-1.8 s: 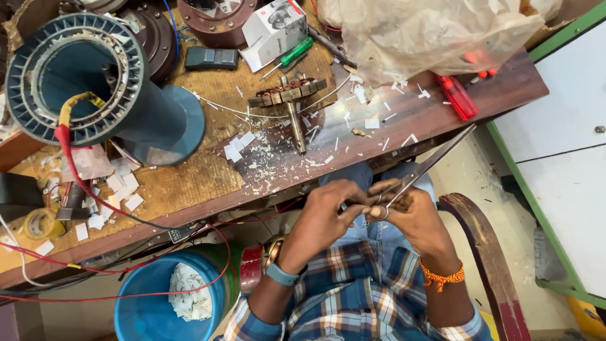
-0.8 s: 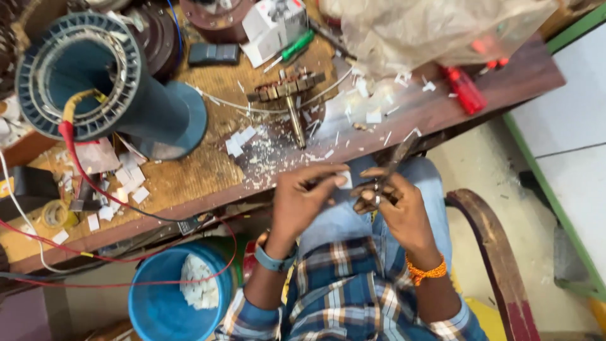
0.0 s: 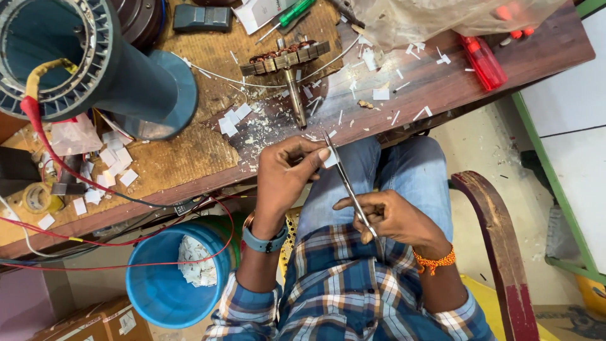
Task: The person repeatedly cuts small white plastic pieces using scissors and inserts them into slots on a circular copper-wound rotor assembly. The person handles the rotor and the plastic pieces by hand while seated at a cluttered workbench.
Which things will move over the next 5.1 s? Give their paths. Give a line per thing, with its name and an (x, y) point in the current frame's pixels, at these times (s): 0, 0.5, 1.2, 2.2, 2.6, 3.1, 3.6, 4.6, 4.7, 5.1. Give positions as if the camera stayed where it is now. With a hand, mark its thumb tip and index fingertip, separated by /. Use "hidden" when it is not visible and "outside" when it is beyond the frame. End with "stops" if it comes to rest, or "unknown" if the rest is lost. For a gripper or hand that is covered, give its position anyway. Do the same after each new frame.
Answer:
steel scissors: (348, 189) (345, 190) (377, 154) (401, 147) (396, 142) (365, 157) (361, 165) (357, 188) stops
small white plastic piece: (330, 157) (324, 161) (314, 130) (295, 128) (312, 129) (316, 137) (317, 135) (349, 166) stops
left hand: (325, 151)/(325, 151) (319, 153)/(321, 151) (311, 136)/(302, 113) (286, 123)/(295, 115) (315, 138)/(305, 110) (316, 138)/(316, 134) (312, 138)/(315, 121) (344, 163)/(337, 162) stops
right hand: (355, 235)/(337, 207) (357, 239)/(339, 208) (362, 216)/(355, 184) (378, 197)/(368, 183) (366, 197)/(363, 174) (355, 213)/(349, 191) (347, 227)/(336, 195) (360, 248)/(337, 207) (364, 251)/(338, 211) (363, 253)/(340, 214)

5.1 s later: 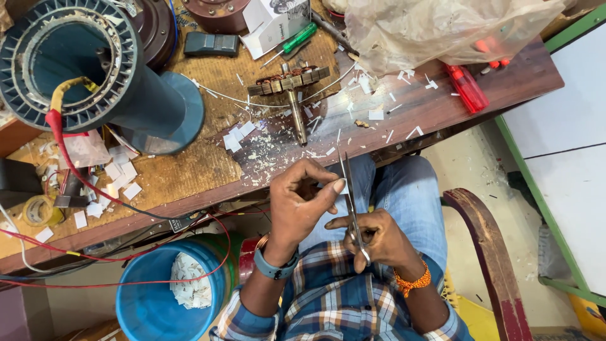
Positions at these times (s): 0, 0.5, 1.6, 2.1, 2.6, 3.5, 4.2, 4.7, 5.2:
steel scissors: (350, 207) (354, 212) (355, 211) (360, 203) (420, 71) (410, 80) stops
small white plastic piece: (342, 187) (343, 188) (344, 186) (337, 180) (329, 149) (340, 180) (351, 181) (363, 187) (357, 192)
left hand: (340, 182)/(332, 182) (339, 184)/(332, 183) (342, 181)/(331, 181) (332, 174)/(326, 176) (324, 150)/(325, 144) (335, 182)/(334, 179) (348, 188)/(346, 176) (357, 193)/(358, 184) (351, 195)/(349, 194)
right hand: (354, 268)/(332, 230) (363, 274)/(343, 232) (361, 272)/(345, 231) (362, 245)/(363, 239) (433, 107)/(444, 71) (352, 185)/(353, 176) (358, 180)/(353, 175) (365, 186)/(371, 181) (361, 193)/(365, 193)

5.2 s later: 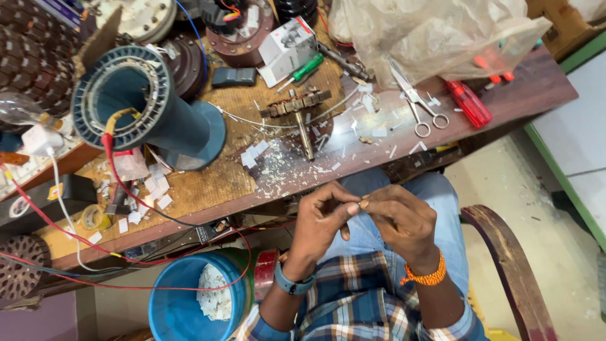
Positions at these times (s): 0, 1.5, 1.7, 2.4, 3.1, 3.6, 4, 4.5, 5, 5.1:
small white plastic piece: (362, 202) (363, 224) (371, 224) (326, 124) hidden hidden (316, 133) (320, 108) stops
left hand: (356, 205)/(356, 205) (363, 229)/(355, 226) (350, 223)/(344, 185) (302, 111)/(297, 66) (300, 115)/(307, 92) (306, 126)/(306, 88) (301, 122)/(303, 95) (310, 116)/(311, 90) stops
right hand: (365, 203)/(367, 202) (368, 219)/(366, 221) (380, 220)/(376, 221) (338, 132)/(338, 123) (325, 126)/(321, 122) (324, 132)/(323, 131) (328, 132)/(325, 130) (328, 106)/(330, 103) (334, 109)/(325, 104) (338, 107)/(327, 103)

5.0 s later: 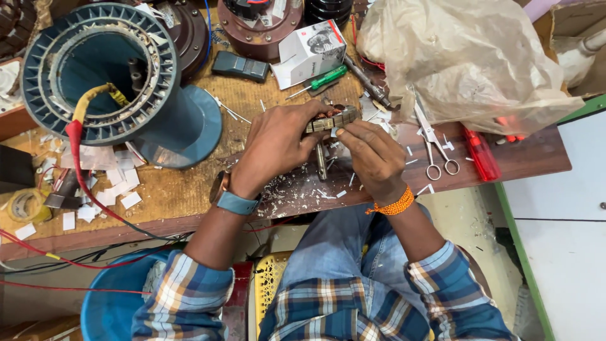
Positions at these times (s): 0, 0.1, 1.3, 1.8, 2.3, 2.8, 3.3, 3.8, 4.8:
copper-wound rotor with shaft: (320, 123) (321, 122) (337, 123) (338, 123) (337, 120) (325, 119) (315, 124) (315, 122) (310, 123)
small white plastic piece: (334, 132) (336, 134) (355, 129) (352, 128) hidden hidden hidden hidden hidden
left hand: (323, 133)/(328, 109) (324, 135)/(328, 109) (337, 124)/(340, 111) (335, 123)/(338, 114) (328, 122)/(333, 110) (328, 135)/(339, 96) (316, 135)/(304, 109) (317, 130)/(302, 113) (312, 129)/(297, 116)
right hand: (349, 135)/(343, 129) (353, 134)/(345, 128) (367, 135)/(362, 131) (364, 136)/(358, 132) (354, 131)/(349, 125) (343, 126)/(358, 103) (327, 129)/(326, 101) (326, 125)/(323, 104) (324, 124)/(318, 103)

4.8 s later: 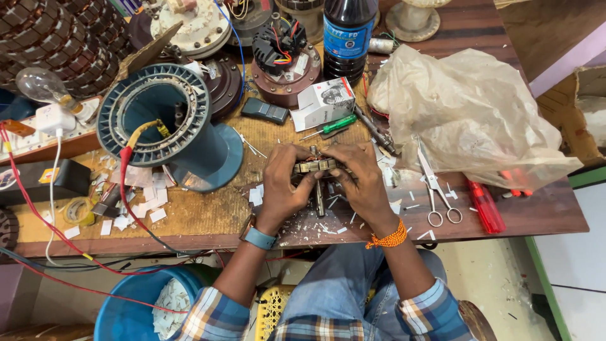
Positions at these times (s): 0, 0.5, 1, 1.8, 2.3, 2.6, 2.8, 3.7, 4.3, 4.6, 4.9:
copper-wound rotor with shaft: (316, 166) (326, 170) (327, 178) (329, 174) (331, 173) (332, 175) (334, 176) (328, 173) (322, 171) stops
left hand: (320, 171)/(307, 159) (326, 180)/(318, 155) (332, 193)/(323, 173) (339, 189)/(345, 169) (322, 185)/(338, 164) (319, 185)/(336, 165) (321, 185)/(339, 167) (317, 184)/(338, 157) (319, 182)/(331, 153) (315, 184)/(328, 159) (326, 184)/(310, 138)
right hand: (330, 167)/(326, 149) (342, 171)/(340, 152) (347, 185)/(349, 174) (355, 165)/(354, 159) (360, 208)/(364, 191) (349, 204)/(347, 187) (364, 205)/(346, 187) (367, 200)/(348, 182) (362, 194)/(343, 182) (365, 198)/(349, 183) (405, 179)/(399, 165)

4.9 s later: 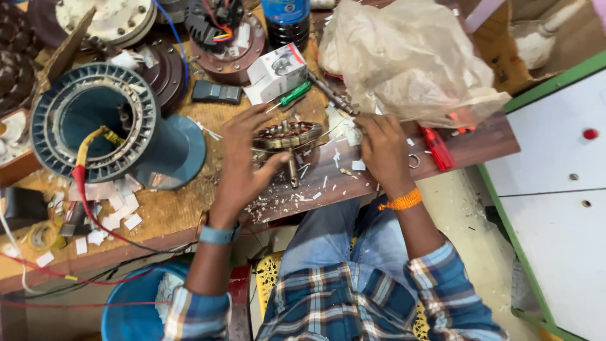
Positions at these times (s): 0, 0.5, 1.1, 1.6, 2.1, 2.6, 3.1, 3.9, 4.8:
steel scissors: (391, 135) (391, 135) (391, 135) (391, 135) (395, 146) (393, 226) (349, 249) (361, 248) (386, 235)
small white plastic piece: hidden (316, 193) (355, 230) (351, 251) (338, 246) (344, 211) (337, 215) (327, 203) (355, 258)
left hand: (293, 153)/(269, 112) (277, 243)/(274, 231) (346, 242)/(347, 225) (355, 258)/(348, 250) (335, 243)/(336, 228) (339, 210)/(341, 202) (334, 211)/(334, 209) (323, 200)/(325, 198) (350, 264)/(354, 253)
right hand: (366, 133)/(358, 121) (322, 215)/(322, 195) (364, 230)/(362, 222) (355, 253)/(363, 244) (401, 177)/(412, 159) (372, 264)/(365, 240) (341, 293)/(328, 271) (354, 283)/(350, 275) (357, 261)/(358, 251)

